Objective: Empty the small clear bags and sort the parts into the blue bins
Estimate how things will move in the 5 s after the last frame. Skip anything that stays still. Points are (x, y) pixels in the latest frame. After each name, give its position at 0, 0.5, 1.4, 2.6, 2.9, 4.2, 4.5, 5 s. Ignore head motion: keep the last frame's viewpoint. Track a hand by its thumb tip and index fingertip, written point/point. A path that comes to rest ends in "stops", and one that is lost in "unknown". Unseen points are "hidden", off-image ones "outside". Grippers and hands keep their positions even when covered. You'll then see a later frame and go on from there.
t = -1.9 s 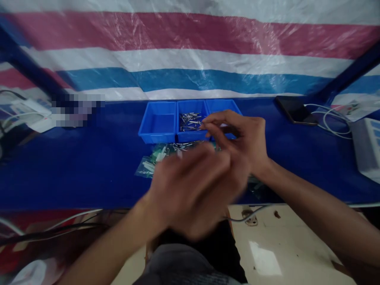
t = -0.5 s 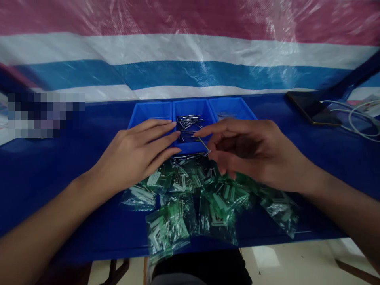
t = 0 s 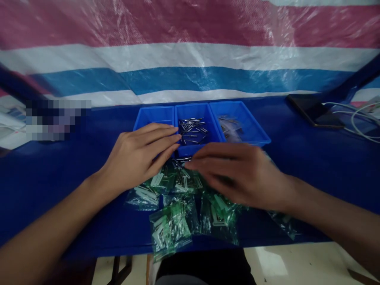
left hand: (175, 146)/(182, 141) (170, 140)/(180, 142) (173, 142)/(179, 144) (178, 151)/(186, 143) stops
right hand: (199, 165)/(183, 169) (185, 175)/(183, 180) (205, 155)/(209, 157) (209, 165)/(200, 173) (206, 165)/(198, 171) (215, 168)/(212, 180) (218, 155)/(213, 171) (225, 134)/(220, 127)

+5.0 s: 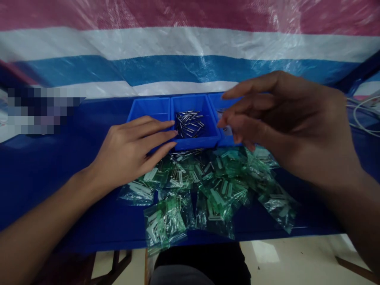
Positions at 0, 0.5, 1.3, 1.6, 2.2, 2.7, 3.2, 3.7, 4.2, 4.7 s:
small metal screw: hidden hidden hidden hidden hidden hidden (189, 157) (188, 157) (200, 148) hidden
right hand: (221, 125)/(215, 117) (214, 162)/(210, 175) (205, 150)/(210, 145) (211, 136)/(203, 131) (173, 191)/(178, 171) (171, 190)/(180, 174) (198, 162)/(193, 170) (199, 153)/(196, 163) (208, 141)/(196, 147) (180, 176)/(182, 170)

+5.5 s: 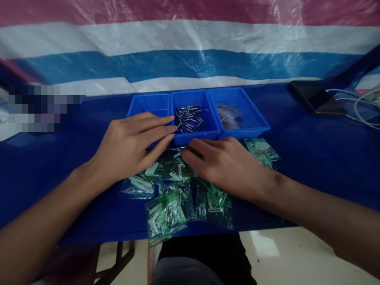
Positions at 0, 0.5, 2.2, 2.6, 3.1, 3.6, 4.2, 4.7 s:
left hand: (170, 137)/(184, 133) (170, 138)/(179, 134) stops
right hand: (199, 150)/(191, 160) (196, 151)/(186, 158) (177, 235)/(174, 232) (187, 184)/(179, 184) (194, 150)/(195, 159) (197, 145)/(208, 153) (202, 142)/(207, 151) (205, 138)/(209, 148)

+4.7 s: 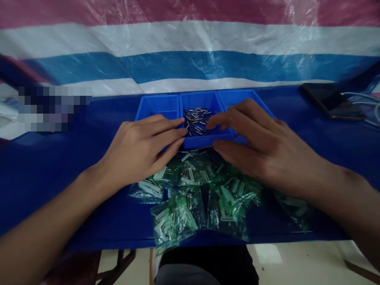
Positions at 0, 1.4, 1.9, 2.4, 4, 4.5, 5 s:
clear green bag of wall plugs and screws: (173, 223) (173, 223) (173, 223) (182, 233) (218, 141) (198, 132) (215, 122)
left hand: (181, 140)/(189, 136) (181, 139)/(189, 135) (179, 140)/(194, 136) (178, 134)/(190, 131) (189, 144)/(210, 128) (173, 114)/(166, 153) (181, 137)/(207, 114)

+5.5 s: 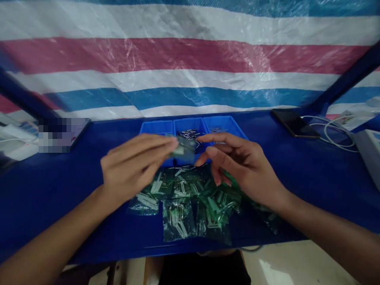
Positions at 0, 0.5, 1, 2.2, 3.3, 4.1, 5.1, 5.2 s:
clear green bag of wall plugs and screws: (183, 150) (160, 145) hidden hidden hidden hidden hidden hidden
clear green bag of wall plugs and screws: (220, 201) (220, 201) (220, 201) (217, 176) (190, 162) (204, 169) (160, 141) (160, 141)
left hand: (168, 151)/(184, 145) (161, 144)/(164, 144) (173, 152)/(171, 137) (183, 167)/(191, 140) unknown
right hand: (202, 149)/(195, 144) (205, 162)/(194, 166) (212, 234)/(198, 204) (211, 151)/(212, 154) (209, 166)/(208, 147) (196, 175)/(194, 142) (207, 239)/(184, 216) (207, 239)/(182, 220)

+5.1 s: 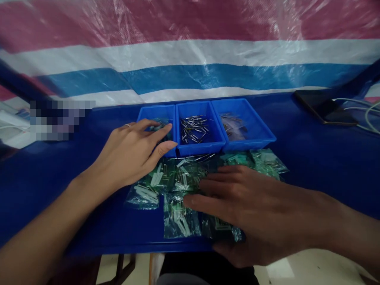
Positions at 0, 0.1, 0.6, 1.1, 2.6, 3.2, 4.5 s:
clear green bag of wall plugs and screws: (221, 226) (221, 226) (214, 208) (208, 147) (212, 153) (151, 114) hidden
clear green bag of wall plugs and screws: (181, 216) (181, 216) (181, 216) (181, 216) (181, 216) (181, 216) (201, 175)
left hand: (174, 144)/(173, 126) (175, 144)/(172, 126) (172, 139)/(182, 123) (170, 155)/(193, 146) (184, 151)/(202, 136) (153, 113)/(145, 89) (182, 170)/(196, 152)
right hand: (212, 238)/(186, 212) (211, 238)/(184, 216) (216, 206)/(220, 228) (218, 156)/(225, 144) (216, 151)/(209, 156) (220, 139)/(212, 129) (210, 152)/(208, 157)

